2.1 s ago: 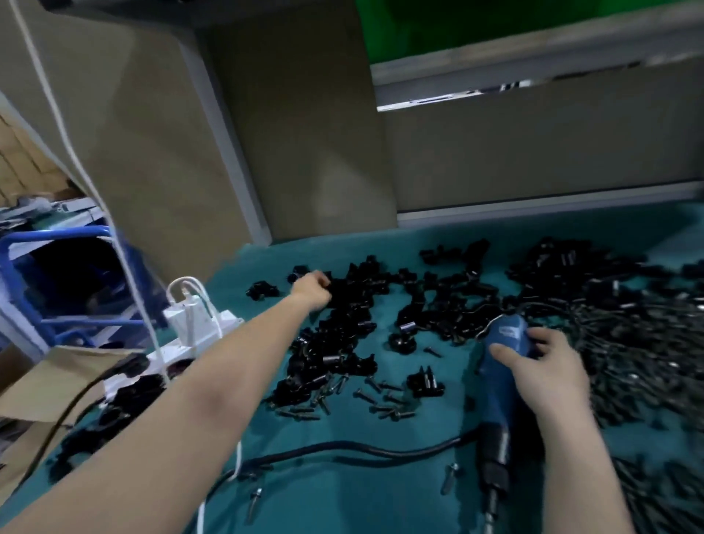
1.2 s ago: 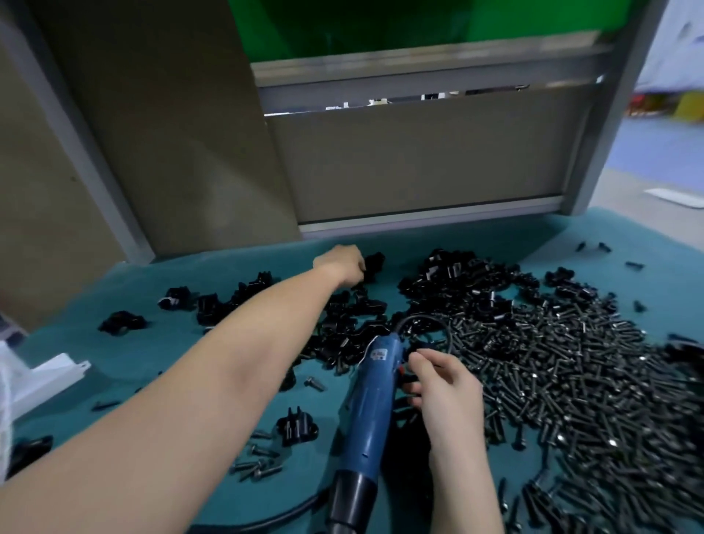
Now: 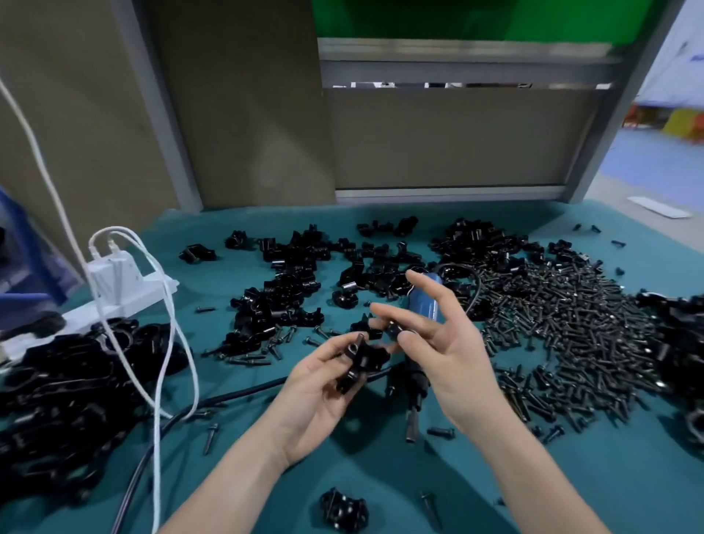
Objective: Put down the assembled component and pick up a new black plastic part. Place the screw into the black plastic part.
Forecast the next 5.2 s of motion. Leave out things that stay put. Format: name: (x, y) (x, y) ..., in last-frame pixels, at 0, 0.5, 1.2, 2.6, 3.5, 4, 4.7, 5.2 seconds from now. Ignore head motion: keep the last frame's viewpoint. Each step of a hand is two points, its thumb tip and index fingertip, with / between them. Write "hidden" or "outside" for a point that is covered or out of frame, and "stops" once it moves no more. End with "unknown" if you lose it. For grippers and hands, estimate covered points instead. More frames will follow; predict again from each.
small black clamp half: (395, 329) (367, 342) hidden hidden hidden hidden hidden hidden
dark metal screw: hidden hidden hidden hidden (384, 346) (388, 360) hidden hidden
left hand: (353, 359)/(368, 337) (369, 366)/(384, 347) (356, 361)/(373, 342) (363, 358)/(378, 346) (358, 354)/(377, 343) (359, 356)/(382, 348) stops
right hand: (397, 334)/(402, 279) (375, 361)/(348, 302) (483, 304)/(465, 280) (519, 306)/(506, 292) (389, 350)/(384, 344) (390, 358)/(394, 355) (598, 312)/(578, 312) (525, 295)/(517, 298)

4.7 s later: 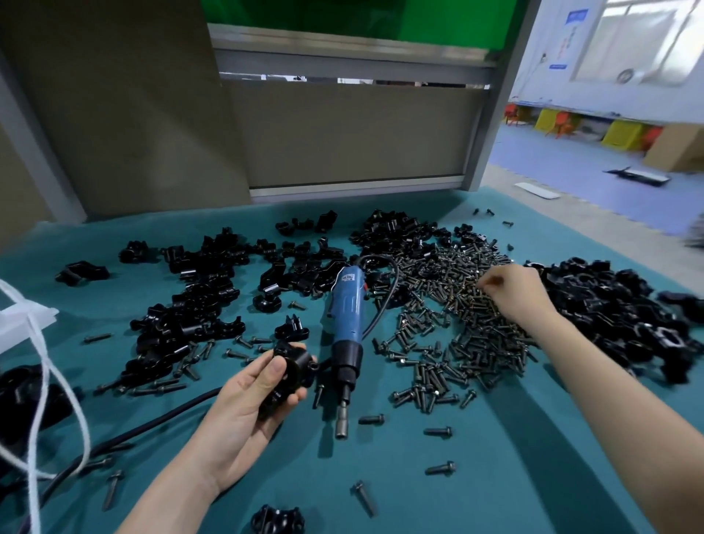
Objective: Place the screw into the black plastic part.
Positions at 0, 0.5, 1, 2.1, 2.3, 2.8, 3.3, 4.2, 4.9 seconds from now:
dark metal screw: hidden hidden hidden (283, 347) (280, 352) (284, 361) (288, 351) (289, 352) (283, 340)
left hand: (281, 364)/(305, 353) (282, 363)/(306, 350) (284, 365)/(306, 351) (292, 365)/(305, 351) (293, 365)/(307, 351) (300, 374)/(310, 349) (302, 371)/(309, 343) (301, 369)/(317, 366) (284, 359)/(308, 352)
right hand: (495, 284)/(480, 287) (438, 277)/(432, 280) (423, 285)/(421, 282) (289, 336)/(285, 330) (282, 342)/(279, 338) (282, 349)/(297, 353) (289, 337)/(303, 350) (288, 351)/(291, 346) (281, 352)/(275, 329)

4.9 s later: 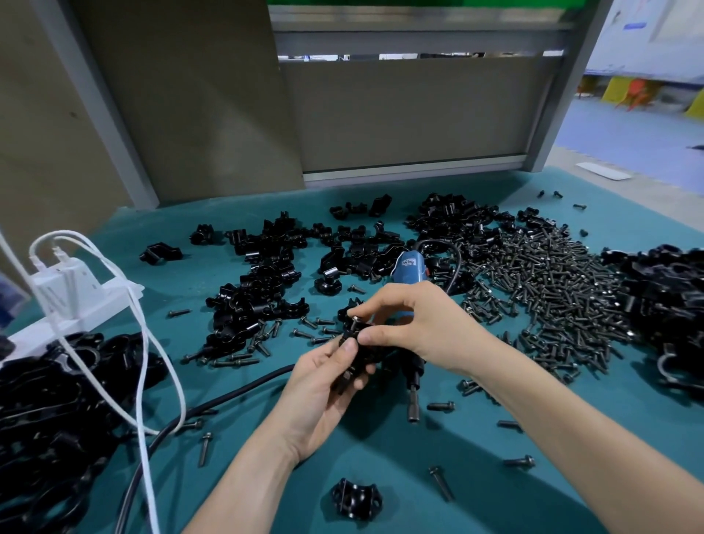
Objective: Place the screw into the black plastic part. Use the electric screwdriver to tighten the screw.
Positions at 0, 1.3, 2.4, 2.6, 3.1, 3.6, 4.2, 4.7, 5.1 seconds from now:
blue electric screwdriver: (410, 273) (443, 244) (475, 220) (488, 219) (482, 211) (483, 209) (484, 215) (487, 225) (495, 222)
black plastic clamp: (359, 352) (353, 353) (363, 361) (363, 363) (362, 361) (358, 363) (372, 396) (363, 398) (353, 384)
dark metal screw: (355, 323) (348, 325) (369, 345) hidden hidden hidden hidden hidden hidden
left hand: (357, 341)/(378, 336) (356, 342)/(366, 324) (390, 364)/(382, 344) (387, 363)/(388, 332) (376, 359)/(379, 339) (387, 364)/(381, 342) (392, 390)/(393, 380) (383, 375)/(396, 376) (373, 371)/(392, 361)
right hand: (354, 334)/(346, 311) (426, 228)/(420, 220) (472, 178)/(462, 185) (484, 175)/(481, 184) (466, 176)/(465, 177) (466, 182)/(470, 173) (487, 192)/(462, 174) (503, 197)/(476, 178) (514, 196)/(490, 179)

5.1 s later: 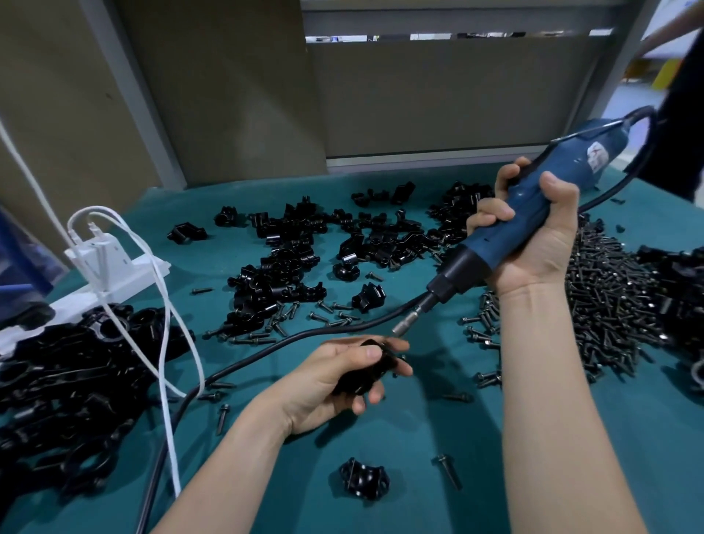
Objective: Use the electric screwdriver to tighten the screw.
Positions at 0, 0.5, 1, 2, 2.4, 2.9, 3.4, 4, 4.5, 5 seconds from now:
blue electric screwdriver: (523, 211) (516, 223) (522, 228) (486, 218) (476, 224) (473, 235) (476, 235) (478, 230) (488, 238) (471, 275)
black plastic clamp: (366, 369) (358, 349) (358, 352) (343, 348) (347, 357) (348, 363) hidden hidden hidden (339, 342)
left hand: (386, 357)/(406, 349) (372, 322)/(379, 335) (364, 317)/(398, 322) (351, 316)/(365, 331) (361, 323)/(365, 345) (364, 334)/(360, 364) unknown
right hand: (545, 183)/(520, 166) (526, 187)/(515, 180) (533, 193)/(523, 188) (493, 178)/(482, 176) (483, 187)/(471, 183) (494, 203)/(472, 185) (493, 203)/(477, 187) (488, 197)/(473, 184) (520, 198)/(488, 186) (480, 214)/(463, 234)

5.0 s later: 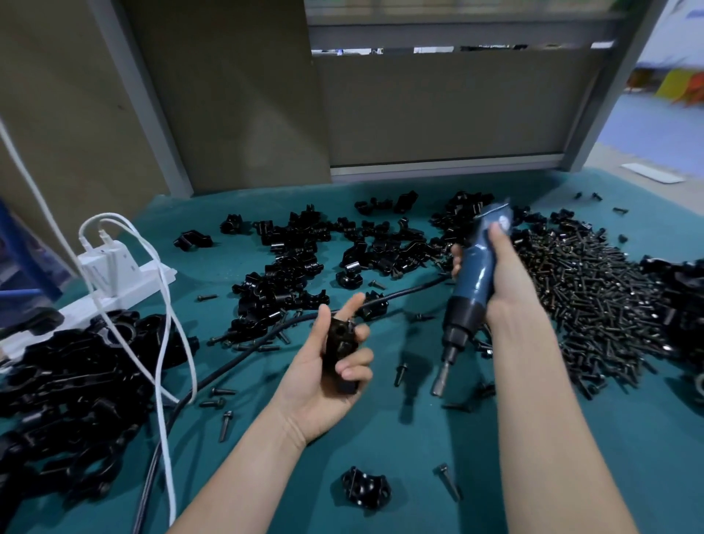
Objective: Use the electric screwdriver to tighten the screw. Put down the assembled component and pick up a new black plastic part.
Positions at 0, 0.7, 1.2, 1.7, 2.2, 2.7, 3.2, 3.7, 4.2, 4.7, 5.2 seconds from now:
blue electric screwdriver: (473, 284) (439, 294) stops
black plastic clamp: (341, 350) (352, 336) (356, 342) (368, 339) (371, 342) (517, 319) outside hidden hidden hidden hidden
black plastic clamp half: hidden hidden hidden hidden hidden hidden hidden (505, 215) (432, 204) (430, 177) (447, 216)
black plastic clamp half: hidden hidden hidden hidden hidden hidden hidden hidden (505, 199) (521, 191) (497, 238)
left hand: (332, 305)/(370, 298) (380, 338)/(351, 320) (386, 348)/(359, 323) (373, 353)/(364, 314) (388, 343)/(372, 325) (513, 376)/(505, 278) (535, 244)/(545, 221) (503, 218)/(508, 211) (428, 205)/(438, 203) (448, 188)/(466, 173) (437, 217)/(452, 191)
right hand: (482, 224)/(465, 244) (354, 300)/(382, 324) (350, 309)/(384, 332) (368, 307)/(396, 332) (375, 309)/(398, 336) (494, 332)/(493, 286) outside (538, 201)/(529, 193) (499, 199)/(501, 194) (510, 166)/(518, 179) (497, 225)/(466, 231)

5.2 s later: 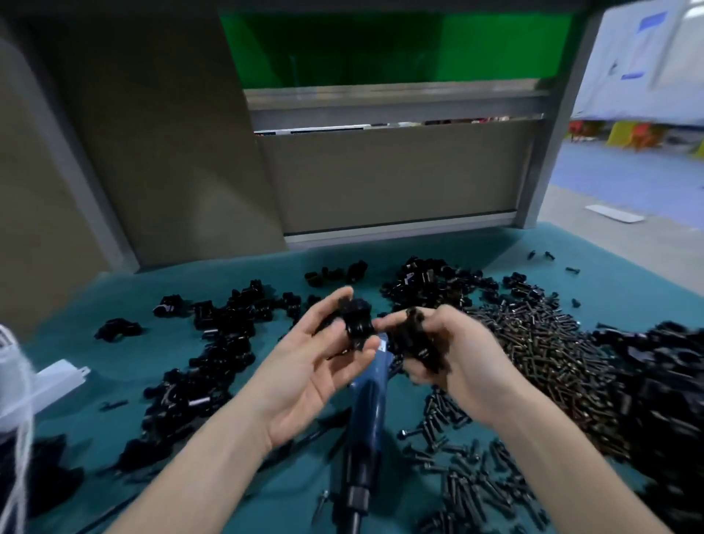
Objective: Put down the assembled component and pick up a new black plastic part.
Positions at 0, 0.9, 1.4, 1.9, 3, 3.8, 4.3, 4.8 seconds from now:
black plastic clamp half: (354, 322) (309, 502) (308, 510) (306, 517) (233, 502) (238, 504) (242, 508) outside
black plastic clamp half: (416, 339) (349, 482) (350, 493) (343, 518) (261, 491) (262, 495) (260, 503) (281, 479)
left hand: (344, 323)/(359, 293) (310, 530)/(314, 469) outside/(308, 466) outside/(310, 486) (251, 518)/(235, 455) (254, 531)/(250, 477) (254, 522)/(252, 483) outside/(268, 523)
right hand: (417, 322)/(380, 334) (341, 447)/(327, 472) (346, 460)/(338, 483) (345, 474)/(335, 510) (248, 503)/(235, 466) (243, 516)/(236, 476) (257, 521)/(243, 491) (280, 497)/(265, 457)

